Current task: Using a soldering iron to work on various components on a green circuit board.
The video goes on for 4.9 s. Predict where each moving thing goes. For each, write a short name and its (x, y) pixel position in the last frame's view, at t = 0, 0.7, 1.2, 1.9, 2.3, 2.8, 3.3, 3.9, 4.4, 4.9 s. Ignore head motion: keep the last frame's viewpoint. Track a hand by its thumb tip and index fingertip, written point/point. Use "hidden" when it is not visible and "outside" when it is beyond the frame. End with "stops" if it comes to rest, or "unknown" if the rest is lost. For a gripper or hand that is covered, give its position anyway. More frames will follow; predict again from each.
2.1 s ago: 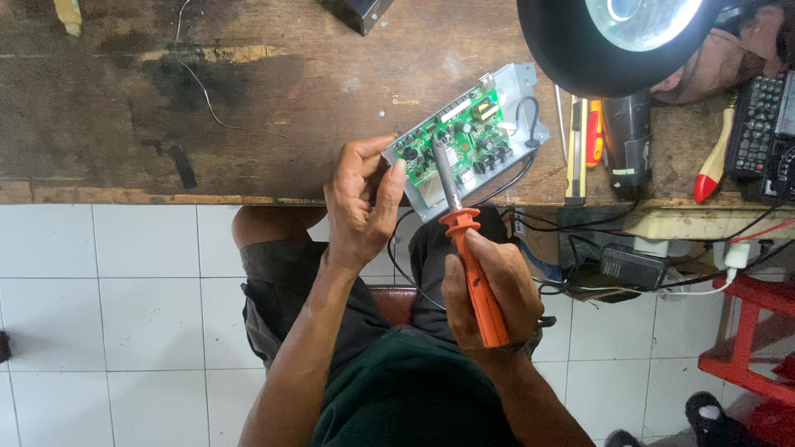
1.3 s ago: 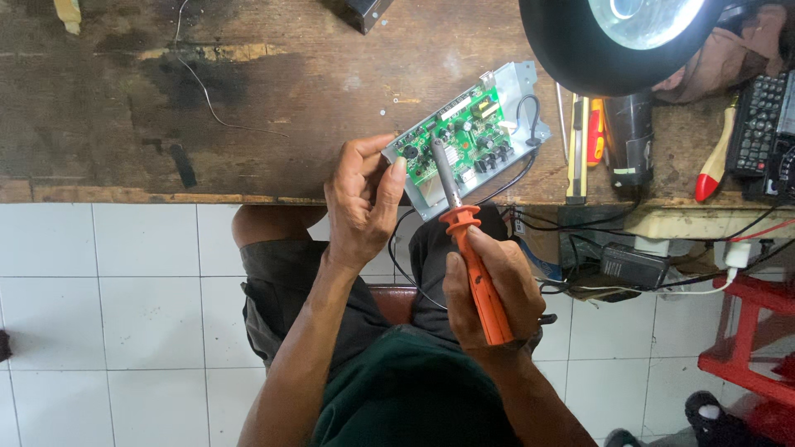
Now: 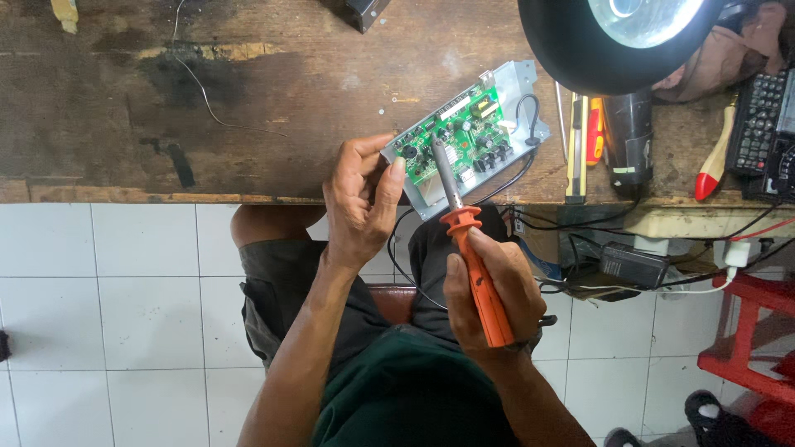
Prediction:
orange-handled soldering iron: (467, 236) (463, 235) (470, 233) (473, 231) (473, 232) (471, 231) (485, 239) (561, 230) (633, 233) (648, 235)
green circuit board in metal chassis: (466, 137) (465, 136) (465, 136) (465, 137) (465, 136) (465, 136) (464, 135) (452, 123) (427, 132) (385, 128)
left hand: (398, 168)/(395, 141) (399, 165)/(396, 140) (399, 167)/(396, 142) (398, 166)/(395, 141) (398, 166)/(395, 141) (398, 167)/(395, 142) (398, 166)/(395, 139) (385, 131)/(365, 122) (355, 140)/(344, 93) (376, 150)/(312, 129)
right hand: (457, 258)/(469, 232) (454, 256)/(468, 230) (464, 258)/(477, 231) (468, 254)/(483, 226) (468, 256)/(483, 230) (468, 255)/(480, 230) (484, 264)/(499, 239) (559, 256)/(583, 225) (636, 256)/(660, 238) (656, 258)/(667, 242)

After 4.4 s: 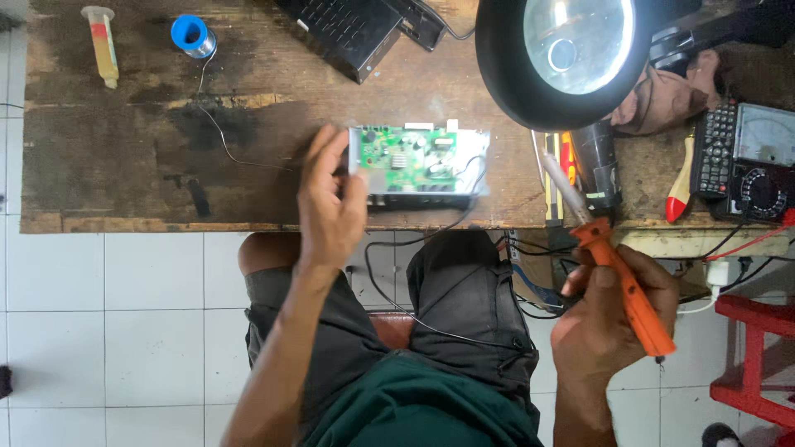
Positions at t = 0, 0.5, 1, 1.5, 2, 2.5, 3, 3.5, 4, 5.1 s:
orange-handled soldering iron: (604, 250) (618, 251) (641, 254) (673, 258) (718, 263) outside outside outside outside outside
green circuit board in metal chassis: (419, 165) (381, 162) (398, 185) (404, 179) (389, 151) (392, 149) (385, 146) (382, 147) (382, 147) (375, 148)
left hand: (355, 173)/(346, 133) (373, 181)/(317, 164) (366, 186)/(354, 145) (431, 251)/(346, 183) (355, 203)/(309, 124) (342, 173)/(322, 107) (340, 169)/(314, 105) (338, 169)/(313, 105) (337, 167)/(312, 106) (321, 171)/(303, 113)
right hand: (606, 270)/(629, 254) (624, 271)/(636, 257) (652, 276)/(660, 260) (683, 278)/(691, 261) (733, 286)/(735, 268) outside outside outside outside (574, 206)/(569, 197)

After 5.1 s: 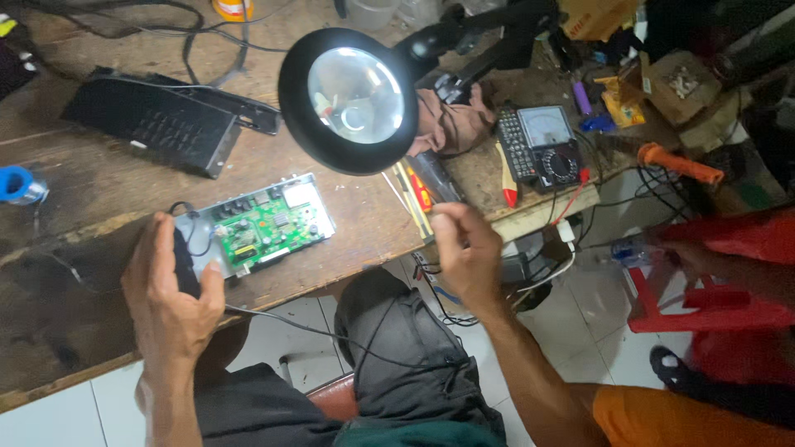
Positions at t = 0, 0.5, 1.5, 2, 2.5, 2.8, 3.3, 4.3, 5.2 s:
green circuit board in metal chassis: (255, 228) (256, 224) (266, 221) (268, 221) (269, 221) (269, 220) (269, 219) (271, 220) (266, 214)
left hand: (205, 267)/(167, 219) (188, 252)/(163, 213) (203, 239)/(190, 219) (208, 237)/(193, 218) (207, 237)/(194, 220) (208, 237)/(193, 218) (208, 238)/(195, 220) (207, 240)/(188, 210) (196, 234)/(176, 212)
right hand: (438, 220)/(433, 215) (330, 222)/(326, 205) (331, 198)/(331, 197) (329, 198)/(332, 198) (329, 198)/(333, 199) (329, 198)/(334, 198) (329, 197)/(334, 198) (332, 203)/(328, 188) (327, 201)/(327, 171)

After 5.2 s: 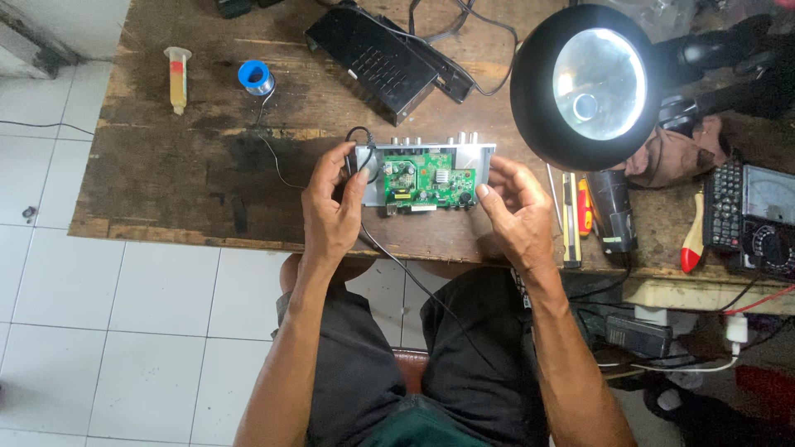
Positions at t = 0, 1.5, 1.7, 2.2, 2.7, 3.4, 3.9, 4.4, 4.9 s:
right hand: (480, 185)/(490, 157) (478, 193)/(488, 158) (478, 193)/(488, 158) (477, 191)/(489, 158) (478, 191)/(489, 158) (476, 191)/(487, 158) (479, 189)/(496, 156) (500, 223)/(523, 184) (488, 195)/(509, 156)

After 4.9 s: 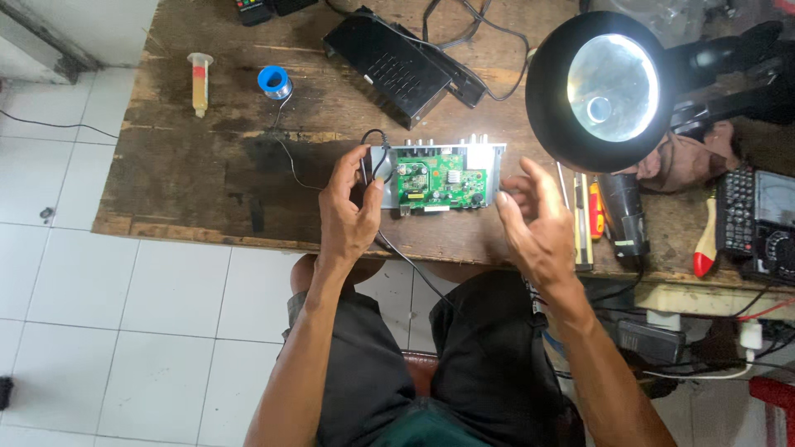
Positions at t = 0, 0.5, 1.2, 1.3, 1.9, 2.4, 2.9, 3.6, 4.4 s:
right hand: (501, 196)/(522, 158) (488, 193)/(509, 157) (481, 193)/(511, 153) (481, 194)/(510, 153) (484, 200)/(506, 157) (479, 194)/(504, 158) (479, 192)/(505, 158) (447, 207)/(447, 180) (469, 209)/(514, 154)

